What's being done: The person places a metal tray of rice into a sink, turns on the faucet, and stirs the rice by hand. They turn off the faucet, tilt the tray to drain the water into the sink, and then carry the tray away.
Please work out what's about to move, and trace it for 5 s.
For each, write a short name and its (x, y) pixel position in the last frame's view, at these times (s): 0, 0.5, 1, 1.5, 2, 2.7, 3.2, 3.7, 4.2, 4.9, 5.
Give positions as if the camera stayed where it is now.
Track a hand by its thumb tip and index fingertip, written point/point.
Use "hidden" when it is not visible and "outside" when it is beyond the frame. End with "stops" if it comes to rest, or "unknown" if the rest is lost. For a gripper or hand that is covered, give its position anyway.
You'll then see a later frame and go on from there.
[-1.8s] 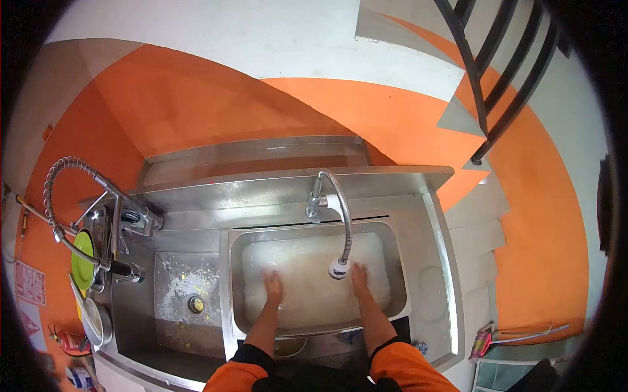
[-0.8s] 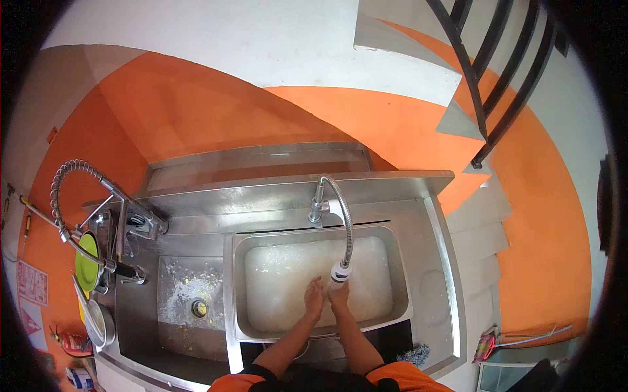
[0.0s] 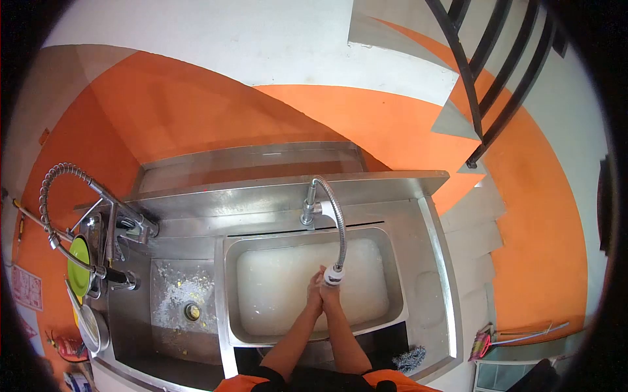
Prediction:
metal tray of rice: (314, 286) (314, 286) (314, 286) (314, 286) (314, 286) (312, 279) (305, 274) (310, 274) (316, 275) stops
left hand: (321, 276)/(328, 271) (323, 273)/(332, 272) (295, 321)/(295, 314) (279, 318)/(276, 312) (284, 319)/(277, 317) (283, 321)/(278, 320) (279, 322)/(275, 321) (279, 323)/(274, 322) (301, 351)/(282, 337) stops
right hand: (320, 272)/(322, 265) (339, 266)/(335, 265) (334, 254)/(331, 250) (338, 262)/(329, 259) (338, 198)/(334, 210) (372, 320)/(388, 271) outside outside (337, 349)/(331, 331) unknown

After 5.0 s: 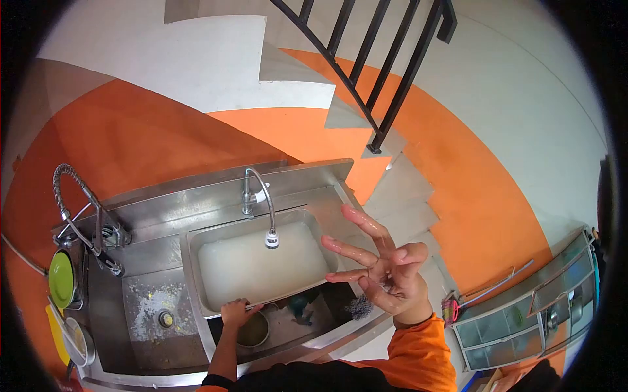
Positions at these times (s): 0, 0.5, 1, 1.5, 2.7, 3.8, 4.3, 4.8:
metal tray of rice: (263, 263) (263, 262) (262, 263) (264, 262) (273, 285) (271, 280) (270, 277) (269, 275)
left hand: (262, 305)/(246, 302) (262, 305)/(246, 302) (262, 306)/(247, 302) (251, 309)/(240, 304) (247, 326)/(244, 327) (248, 315)/(242, 312) (240, 307)/(241, 301) (248, 301)/(237, 299)
right hand: (357, 274)/(394, 255) (364, 268)/(409, 261) (333, 281)/(328, 256) (288, 297)/(296, 288) (313, 308)/(314, 306) (319, 290)/(318, 288) (317, 283)/(317, 279) (317, 278)/(317, 275)

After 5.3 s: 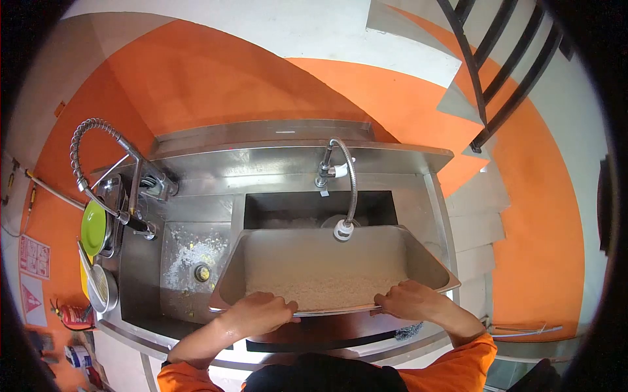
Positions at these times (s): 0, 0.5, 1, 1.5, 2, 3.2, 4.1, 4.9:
metal tray of rice: (328, 271) (329, 270) (333, 263) (332, 255) (332, 252) (329, 244) (326, 238) (327, 236)
left hand: (297, 319)/(281, 309) (294, 308)/(276, 308) (299, 301)/(273, 299) (297, 295)/(274, 290) (300, 289)/(274, 284) (299, 283)/(274, 279) (287, 271)/(277, 268) (294, 270)/(277, 265)
right hand: (385, 307)/(385, 299) (389, 304)/(389, 297) (373, 295)/(396, 292) (372, 288)/(399, 283) (372, 284)/(400, 279) (373, 277)/(401, 269) (375, 267)/(403, 259) (375, 265)/(403, 257)

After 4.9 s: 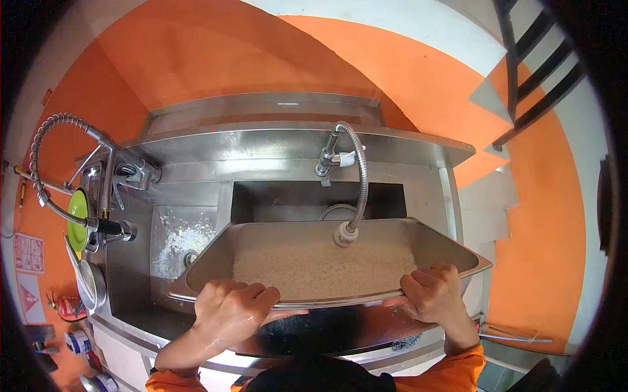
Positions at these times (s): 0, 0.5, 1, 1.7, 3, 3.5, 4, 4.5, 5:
metal tray of rice: (326, 265) (329, 269) (332, 266) (325, 264) (308, 325) (293, 364) (240, 376) (224, 380) outside
left hand: (281, 307)/(260, 301) (280, 315)/(260, 314) (276, 317)/(267, 313) (238, 294)/(227, 294) (222, 369)/(217, 363) outside/(194, 384) (162, 379)/(156, 370) (143, 354)/(139, 346) (152, 366)/(149, 362)
right hand: (382, 301)/(418, 294) (372, 312)/(403, 311) (357, 313)/(365, 313) (407, 293)/(415, 286) (377, 250)/(389, 246) (364, 294)/(383, 284) (306, 336)/(328, 328) outside/(375, 390) outside

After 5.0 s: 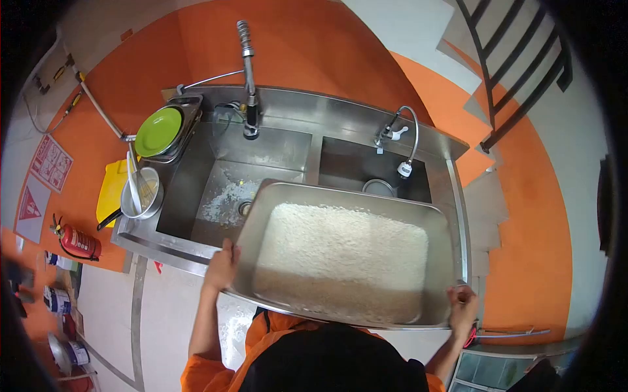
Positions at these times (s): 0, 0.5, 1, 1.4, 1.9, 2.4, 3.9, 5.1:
metal tray of rice: (342, 257) (332, 291) (341, 299) (336, 289) (333, 289) (330, 288) (321, 286) (318, 289)
left hand: (239, 245)/(231, 246) (233, 278)/(227, 277) (247, 287)/(244, 261) (243, 291)/(243, 269) (241, 292)/(241, 270) (240, 289)/(241, 270) (234, 284)/(237, 266) (231, 287)/(234, 272)
right hand: (452, 287)/(456, 298) (467, 325)/(480, 310) (485, 330)/(494, 319) (501, 301)/(508, 288) (508, 286)/(513, 273) (510, 281)/(514, 271) (514, 273)/(517, 271) (514, 275)/(517, 271)

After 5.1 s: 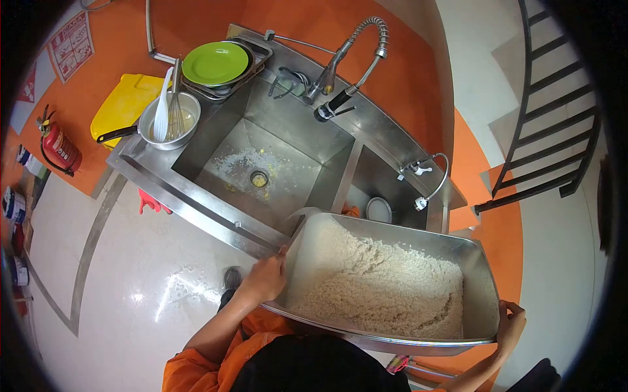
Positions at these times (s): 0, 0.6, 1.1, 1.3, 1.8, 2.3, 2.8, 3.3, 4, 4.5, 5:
left hand: (280, 264)/(281, 247) (282, 264)/(282, 246) (284, 262)/(284, 244) (281, 262)/(282, 247) (280, 263)/(282, 246) (281, 262)/(283, 244) (278, 262)/(279, 246) (277, 262)/(279, 248) (280, 267)/(279, 247) (337, 225)/(325, 201) (338, 236)/(328, 208)

